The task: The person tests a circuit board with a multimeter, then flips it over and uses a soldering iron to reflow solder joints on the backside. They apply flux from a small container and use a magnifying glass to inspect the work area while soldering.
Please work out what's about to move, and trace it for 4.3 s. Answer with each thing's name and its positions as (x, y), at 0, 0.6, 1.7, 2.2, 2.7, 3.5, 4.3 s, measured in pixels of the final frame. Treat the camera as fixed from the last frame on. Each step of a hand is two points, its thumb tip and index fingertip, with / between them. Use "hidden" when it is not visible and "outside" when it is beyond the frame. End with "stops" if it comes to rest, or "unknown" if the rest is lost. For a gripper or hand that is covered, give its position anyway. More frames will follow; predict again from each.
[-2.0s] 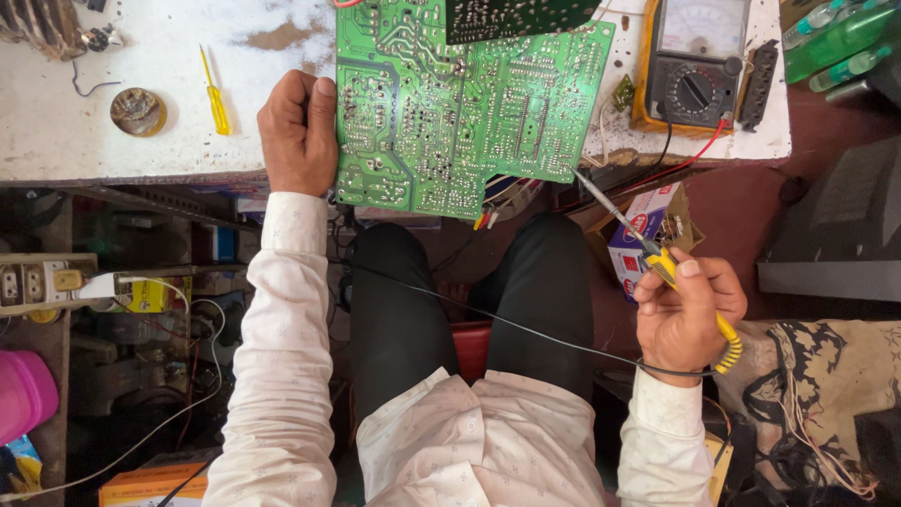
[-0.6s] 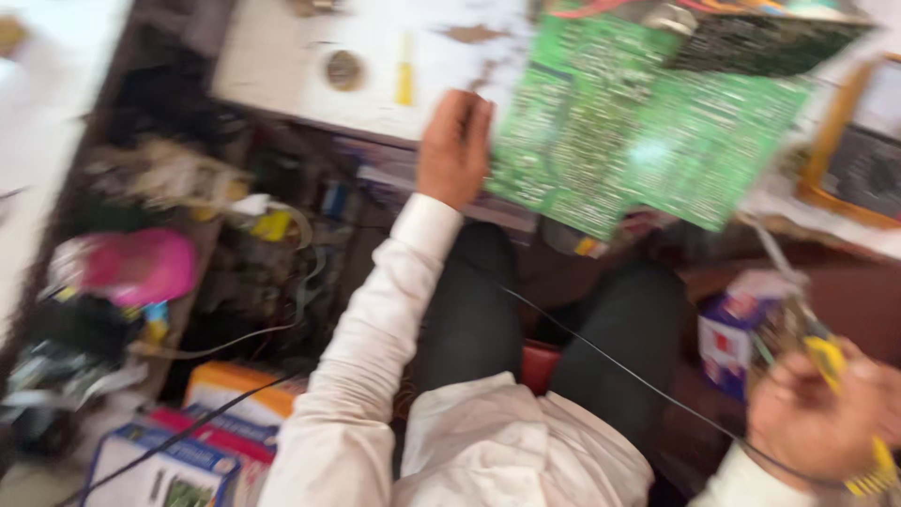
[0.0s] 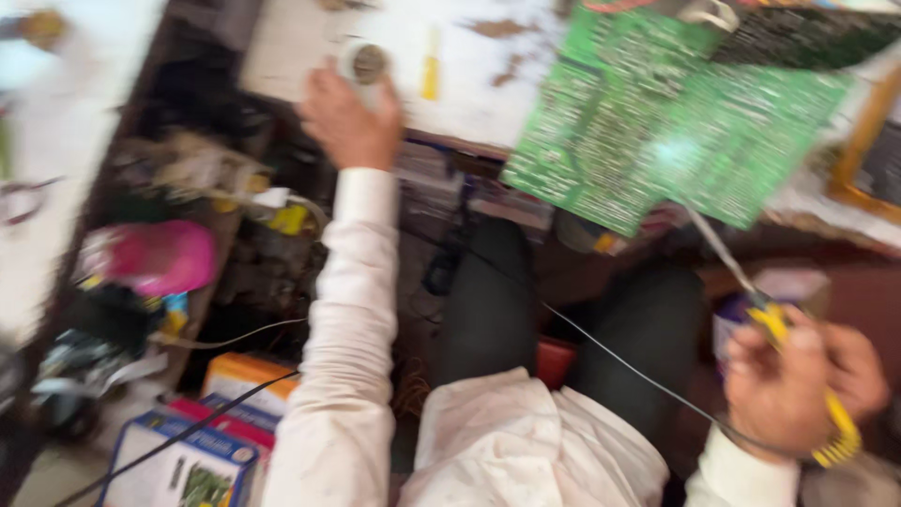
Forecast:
yellow soldering iron: (764, 314) (729, 321) (769, 315) (805, 336) (799, 334) stops
small round flux tin: (366, 63) (447, 127) (465, 110) (466, 102) (467, 94) stops
left hand: (385, 81)/(332, 61) (462, 147)/(434, 111) (473, 133)/(443, 97) (497, 84)/(500, 79) (516, 78)/(523, 81) (518, 89)/(520, 94) (517, 89)/(520, 96)
right hand: (804, 339)/(790, 343) (762, 339)/(748, 329) (794, 333)/(794, 323) (853, 355)/(831, 349) (844, 353)/(825, 345) stops

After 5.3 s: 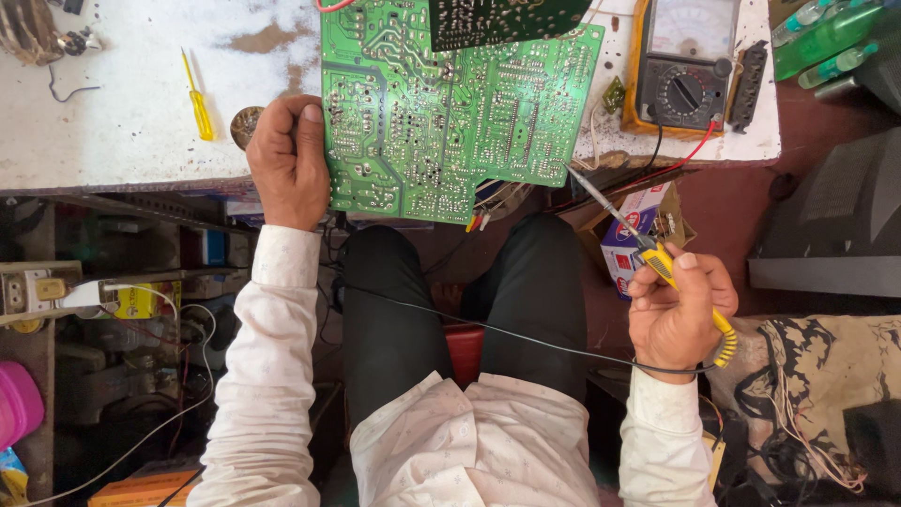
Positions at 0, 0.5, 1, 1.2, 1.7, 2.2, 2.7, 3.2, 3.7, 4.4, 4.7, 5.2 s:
yellow soldering iron: (653, 253) (652, 252) (652, 253) (654, 253) (653, 252) (641, 240) (643, 240) (656, 242) (664, 248) (665, 252) (667, 254) (603, 280)
small round flux tin: (251, 128) (251, 128) (251, 128) (251, 128) (251, 128) (251, 128) (251, 128) (251, 128) (249, 129) (248, 130) (249, 167) (476, 215)
left hand: (310, 106)/(318, 110) (309, 106)/(317, 111) (308, 106)/(317, 111) (308, 106)/(316, 110) (309, 107)/(317, 112) (309, 106)/(316, 113) (310, 107)/(318, 113) (294, 123)/(255, 88) (295, 126)/(246, 81) (277, 131)/(220, 93) (298, 162)/(223, 132) (503, 239)/(450, 170)
right hand: (689, 259)/(674, 257) (688, 258)/(674, 257) (688, 258)/(673, 256) (690, 258)/(675, 258) (689, 258)/(674, 257) (676, 245)/(662, 245) (679, 244)/(662, 245) (693, 248)/(680, 247) (702, 256)/(688, 256) (700, 261)/(686, 261) (701, 265)/(688, 265) (634, 287)/(623, 280)

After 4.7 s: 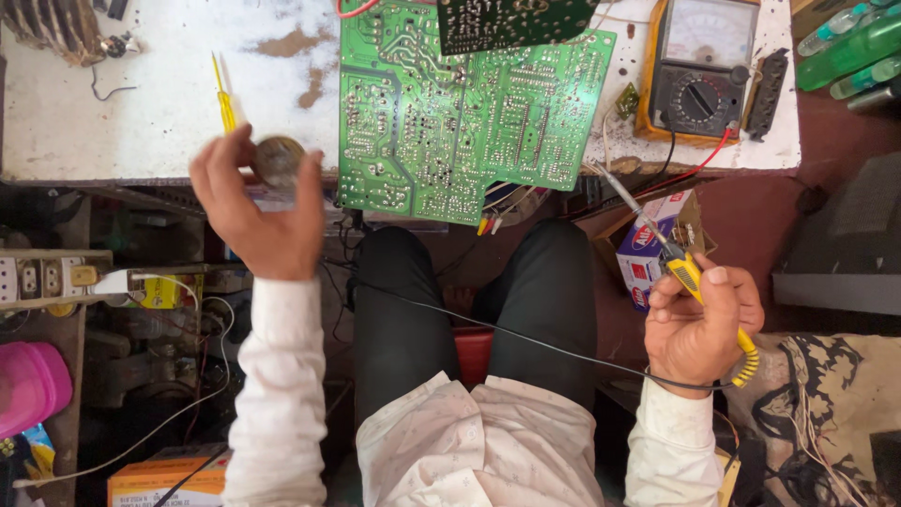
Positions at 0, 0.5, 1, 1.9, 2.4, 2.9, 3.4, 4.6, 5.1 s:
yellow soldering iron: (680, 263) (614, 285) (634, 275) (654, 247) stops
small round flux tin: (277, 161) (490, 214) (493, 214) (486, 218) stops
left hand: (322, 159)/(256, 127) (515, 241)/(466, 171) (518, 244)/(477, 179) (509, 250)/(477, 187) stops
right hand: (715, 276)/(701, 275) (645, 294)/(634, 287) (667, 280)/(654, 280) (690, 249)/(675, 249) stops

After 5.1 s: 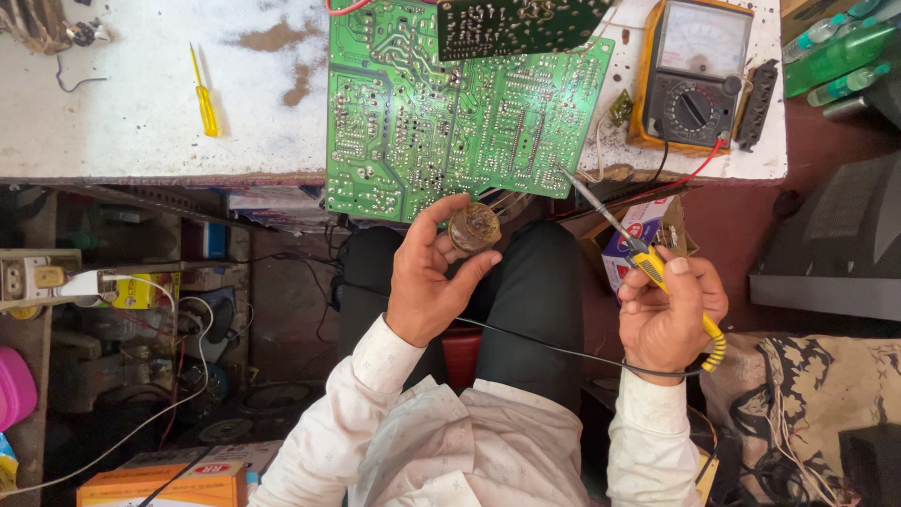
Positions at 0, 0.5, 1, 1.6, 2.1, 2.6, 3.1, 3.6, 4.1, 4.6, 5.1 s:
yellow soldering iron: (645, 259) (651, 264) (611, 285) (644, 263) stops
small round flux tin: (474, 227) (475, 223) (491, 216) stops
left hand: (493, 259)/(466, 196) (493, 255)/(467, 193) (507, 243)/(483, 185) stops
right hand: (682, 262)/(665, 262) (684, 270)/(669, 269) (644, 286)/(631, 284) (681, 269)/(663, 268) stops

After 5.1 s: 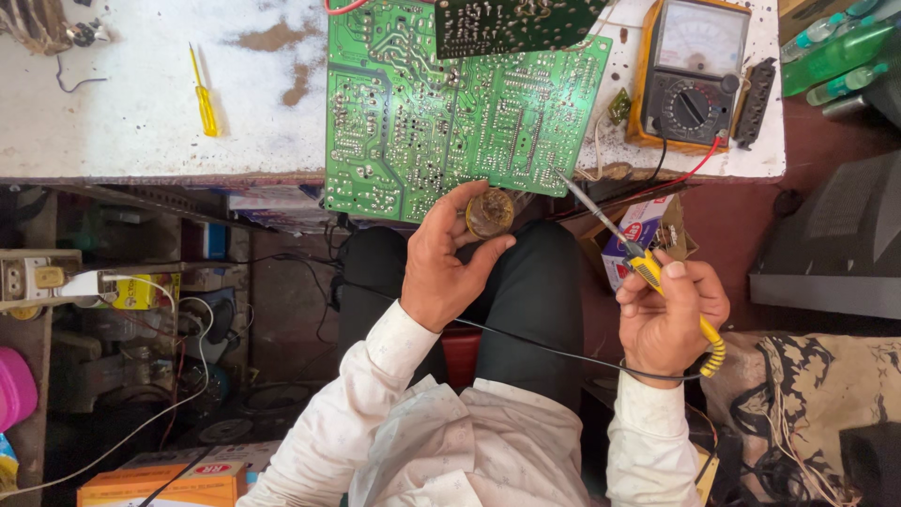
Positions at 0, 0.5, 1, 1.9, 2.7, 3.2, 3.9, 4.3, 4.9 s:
yellow soldering iron: (642, 262) (642, 263) (649, 265) (638, 276) (642, 278) (598, 285) (609, 298) (610, 309) (610, 291)
small round flux tin: (489, 213) (489, 212) (489, 215) (465, 252) (418, 259) (303, 245) (281, 156) (277, 137) (277, 137)
left hand: (509, 240)/(483, 182) (510, 242)/(483, 182) (508, 243)/(482, 185) (487, 277)/(459, 225) (444, 280)/(406, 235) (336, 252)/(278, 228) (292, 173)/(258, 127) (294, 157)/(268, 115) (335, 241)/(324, 232)
right hand: (678, 267)/(662, 266) (677, 267)/(661, 266) (685, 272)/(671, 272) (672, 279)/(658, 278) (676, 283)/(664, 284) (629, 291)/(619, 290) (641, 304)/(630, 307) (641, 315)/(628, 317) (643, 301)/(631, 302)

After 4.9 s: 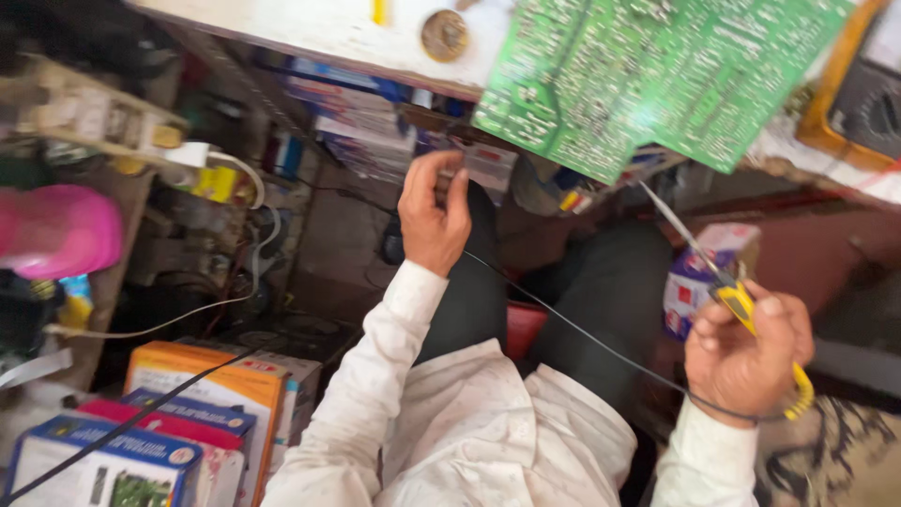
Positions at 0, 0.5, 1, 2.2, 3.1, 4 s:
yellow soldering iron: (731, 292) (650, 226) (537, 157) (742, 226) (747, 215) (764, 186)
small round flux tin: (445, 35) (424, 33) (423, 78) (417, 49) stops
left hand: (462, 170)/(456, 157) (434, 57)/outside (438, 101)/(389, 45) (558, 186)/(563, 169) (567, 177)/(574, 173) (566, 176)/(574, 174)
right hand: (770, 309)/(751, 308) (686, 239)/(675, 225) (558, 160)/(553, 150) (788, 223)/(764, 229) (798, 207)/(776, 219) (812, 162)/(790, 187)

